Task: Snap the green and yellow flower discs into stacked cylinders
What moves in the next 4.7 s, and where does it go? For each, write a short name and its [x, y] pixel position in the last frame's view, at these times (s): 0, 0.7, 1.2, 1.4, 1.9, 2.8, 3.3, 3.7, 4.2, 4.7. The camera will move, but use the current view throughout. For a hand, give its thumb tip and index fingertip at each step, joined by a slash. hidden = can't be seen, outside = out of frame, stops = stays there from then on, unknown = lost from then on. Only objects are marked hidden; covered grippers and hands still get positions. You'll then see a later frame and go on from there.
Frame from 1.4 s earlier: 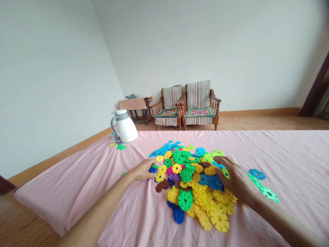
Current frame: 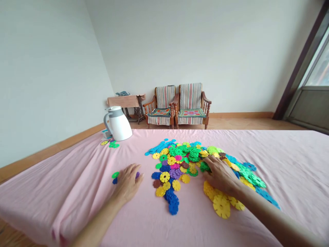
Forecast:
pile of colorful plastic flower discs: [198, 172] [201, 170] [197, 172] [193, 172] [195, 173] [194, 172] [197, 175] [194, 173] [192, 174] [189, 174]
left hand: [141, 174]/[141, 166] [148, 179]/[149, 166] [148, 179]/[150, 167] [149, 181]/[153, 168] [149, 181]/[152, 168] [180, 171]/[181, 156] [164, 151]/[160, 140] [170, 151]/[166, 145] [192, 148]/[193, 144] unknown
right hand: [207, 172]/[203, 165] [174, 170]/[179, 157] [207, 167]/[203, 157] [191, 157]/[193, 148] [202, 171]/[197, 157] [200, 169]/[196, 150] [226, 158]/[223, 144] [227, 169]/[220, 148] [202, 157]/[194, 144] [218, 155]/[209, 139]

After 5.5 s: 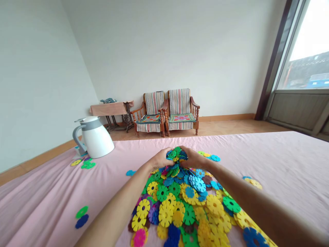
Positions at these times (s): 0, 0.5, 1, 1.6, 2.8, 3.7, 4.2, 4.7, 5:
pile of colorful plastic flower discs: [181, 196] [191, 200] [187, 199] [185, 200] [182, 195] [183, 195] [186, 193] [185, 194] [182, 193]
left hand: [174, 164]/[177, 151] [152, 185]/[157, 164] [107, 222]/[115, 203] [95, 215]/[100, 203] [83, 226]/[86, 212] [144, 218]/[145, 188] [161, 228]/[159, 191] [173, 210]/[172, 179] [181, 203]/[175, 170]
right hand: [183, 165]/[174, 150] [221, 188]/[204, 165] outside/[245, 203] [232, 246]/[213, 218] [212, 185]/[206, 169] [221, 189]/[216, 186] [225, 204]/[223, 199] [197, 184]/[198, 174] [186, 183]/[189, 169]

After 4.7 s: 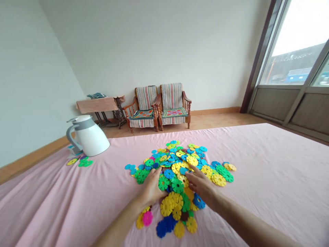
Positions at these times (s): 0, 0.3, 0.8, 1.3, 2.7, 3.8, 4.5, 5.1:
pile of colorful plastic flower discs: [177, 180] [175, 179] [170, 177] [172, 174] [177, 175] [173, 177] [175, 183] [174, 185]
left hand: [168, 193]/[166, 169] [174, 187]/[169, 162] [163, 161]/[160, 145] unknown
right hand: [187, 171]/[188, 163] [178, 171]/[180, 160] [167, 149]/[165, 144] [198, 172]/[189, 146] [202, 155]/[199, 154] [168, 155]/[164, 150] [218, 166]/[207, 149] [195, 172]/[188, 151]

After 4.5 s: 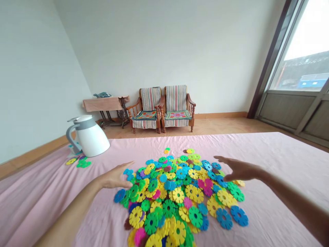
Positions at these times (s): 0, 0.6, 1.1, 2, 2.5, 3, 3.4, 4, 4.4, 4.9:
pile of colorful plastic flower discs: [175, 194] [174, 196] [173, 196] [174, 185] [171, 188] [173, 191] [172, 191] [176, 196] [177, 196] [174, 192]
left hand: [133, 186]/[137, 163] [155, 195]/[159, 163] [165, 183]/[166, 158] [168, 168]/[168, 150] [160, 185]/[169, 159] [168, 178]/[174, 160] [162, 177]/[169, 157] [137, 213]/[146, 180] [159, 193]/[163, 173] [175, 172]/[176, 157]
right hand: [224, 179]/[211, 158] [198, 184]/[191, 159] [177, 177]/[172, 158] [185, 179]/[174, 151] [181, 193]/[171, 158] [176, 175]/[172, 160] [171, 172]/[168, 157] [238, 214]/[222, 174] [216, 208]/[209, 178] [185, 172]/[181, 162]

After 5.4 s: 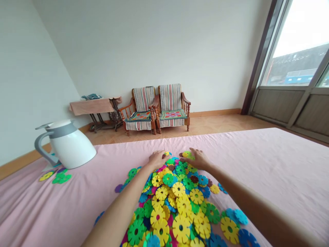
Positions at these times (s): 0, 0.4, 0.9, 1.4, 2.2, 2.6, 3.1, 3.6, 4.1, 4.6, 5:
pile of colorful plastic flower discs: [175, 202] [174, 217] [176, 219] [171, 222] [174, 222] [175, 222] [175, 219] [168, 218] [164, 212] [166, 214] [166, 206]
right hand: [185, 159]/[188, 150] [191, 182]/[184, 171] [205, 180]/[200, 175] [191, 224]/[179, 214] [199, 198]/[193, 193] [209, 191]/[204, 186] [208, 191]/[201, 191] outside/[234, 214] [194, 208]/[181, 182] [191, 179]/[185, 171] [224, 184]/[223, 174]

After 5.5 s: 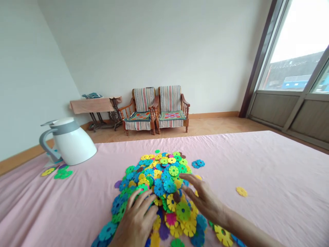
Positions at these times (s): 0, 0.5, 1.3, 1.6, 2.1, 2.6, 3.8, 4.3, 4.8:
pile of colorful plastic flower discs: [160, 192] [159, 193] [150, 200] [151, 196] [151, 190] [148, 196] [136, 203] [135, 200] [133, 203]
left hand: [153, 211]/[159, 209] [155, 212]/[160, 205] [199, 243]/[200, 238] [185, 239]/[188, 227] [180, 228]/[185, 207] [211, 234]/[207, 233] unknown
right hand: [186, 186]/[180, 175] [182, 189]/[179, 173] outside/[232, 207] [215, 237]/[207, 197] [178, 215]/[174, 209] [169, 156]/[170, 152] [195, 197]/[197, 176] [152, 223]/[156, 191] [177, 179]/[174, 170]

